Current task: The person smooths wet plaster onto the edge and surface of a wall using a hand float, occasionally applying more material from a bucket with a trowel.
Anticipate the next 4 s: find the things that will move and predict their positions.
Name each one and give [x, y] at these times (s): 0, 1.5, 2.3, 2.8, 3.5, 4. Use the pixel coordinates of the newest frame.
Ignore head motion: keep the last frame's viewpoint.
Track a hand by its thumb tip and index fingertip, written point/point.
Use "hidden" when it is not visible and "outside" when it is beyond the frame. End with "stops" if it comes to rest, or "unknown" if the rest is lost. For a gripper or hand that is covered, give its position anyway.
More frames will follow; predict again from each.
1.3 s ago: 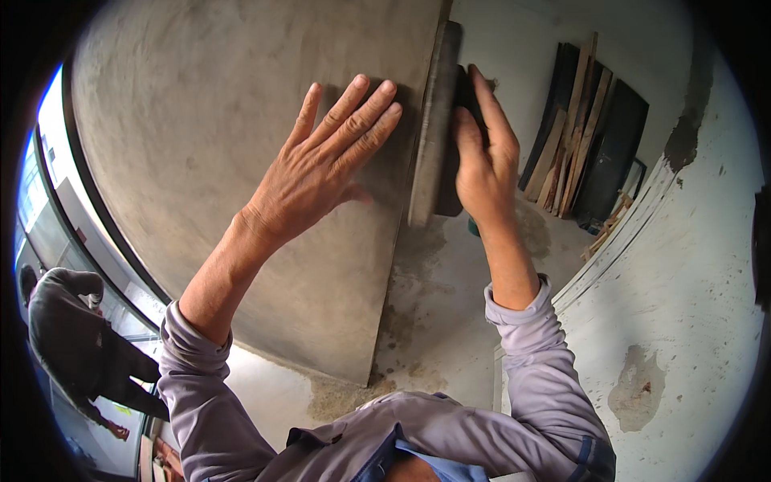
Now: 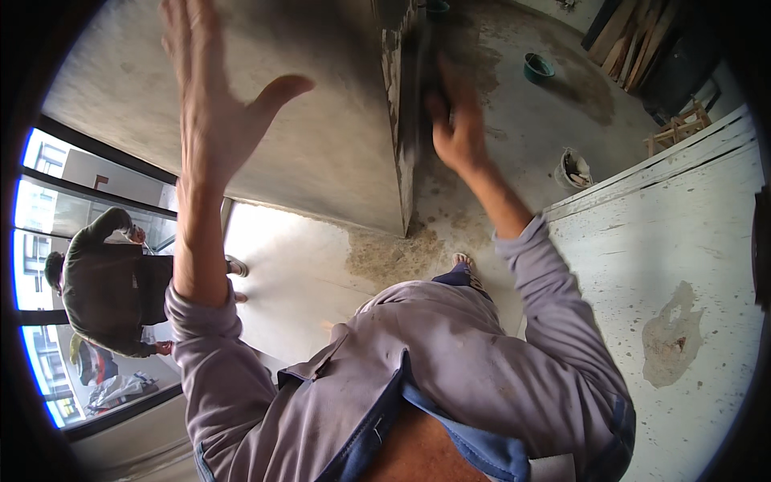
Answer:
left hand: [295, 80]/outside [523, 115]/[521, 122] [602, 122]/[599, 128] [622, 137]/[619, 144] [623, 128]/[621, 134] [610, 118]/[611, 126]

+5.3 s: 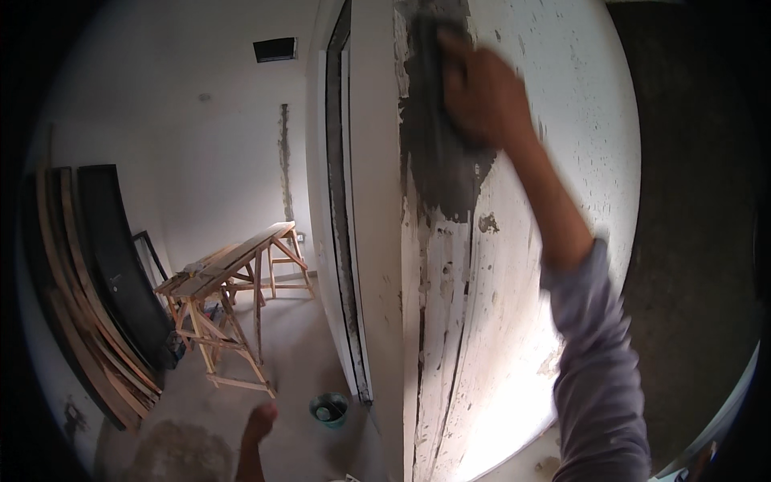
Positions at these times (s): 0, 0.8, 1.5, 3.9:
dark rectangular hand float: [441, 80] [472, 250] [480, 179] [447, 125]
left hand: [288, 412]/[288, 411] [386, 223]/[380, 119] [392, 226]/[391, 115] [386, 211]/[389, 123]
right hand: [453, 75]/[444, 49] [478, 235]/[470, 199] [490, 161]/[485, 129] [451, 68]/[450, 46]

